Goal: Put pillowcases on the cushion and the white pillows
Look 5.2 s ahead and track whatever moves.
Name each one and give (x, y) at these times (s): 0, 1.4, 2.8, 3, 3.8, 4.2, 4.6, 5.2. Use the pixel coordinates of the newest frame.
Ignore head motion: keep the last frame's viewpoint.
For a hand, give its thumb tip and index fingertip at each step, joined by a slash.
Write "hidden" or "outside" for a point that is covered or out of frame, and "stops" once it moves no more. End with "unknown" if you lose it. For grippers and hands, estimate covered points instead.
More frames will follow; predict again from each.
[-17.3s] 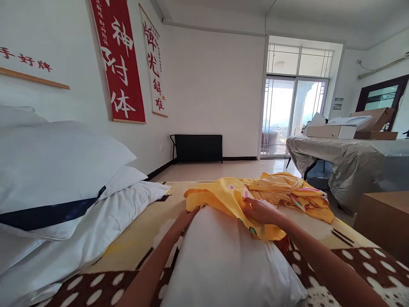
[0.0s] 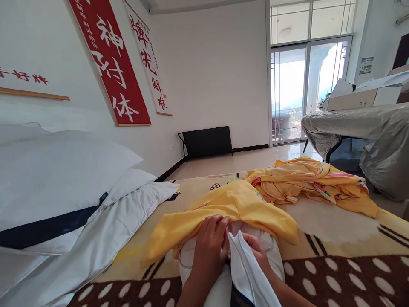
white pillow with navy stripe: (233, 260) (236, 263) (238, 269) (239, 272) (231, 252) (219, 250) (217, 254) (232, 252)
yellow carrot-print pillowcase: (227, 213) (219, 219) (221, 227) (226, 233) (230, 212) (216, 208) (214, 215) (213, 215)
left hand: (223, 229)/(230, 220) (223, 226)/(223, 235) (238, 253)/(239, 256) (246, 263)/(249, 273) (211, 242)/(219, 231) (202, 230)/(199, 233) (219, 249)/(209, 246) (213, 251)/(209, 259)
right hand: (239, 240)/(232, 248) (229, 256)/(230, 271) unknown

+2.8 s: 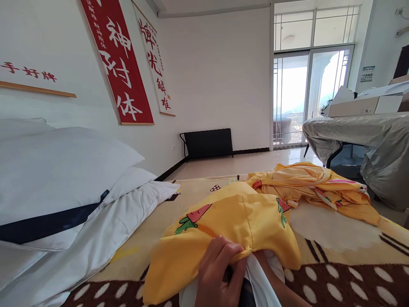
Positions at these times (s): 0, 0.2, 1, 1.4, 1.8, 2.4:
white pillow with navy stripe: (240, 271) (241, 274) (232, 255) (220, 253) (218, 257) (234, 254)
yellow carrot-print pillowcase: (224, 229) (229, 235) (232, 214) (218, 209) (216, 216) (216, 216)
left hand: (240, 256)/(241, 258) (248, 266)/(251, 276) (212, 244)/(220, 233) (203, 231)/(200, 234) (221, 251)/(210, 247) (216, 253)/(212, 260)

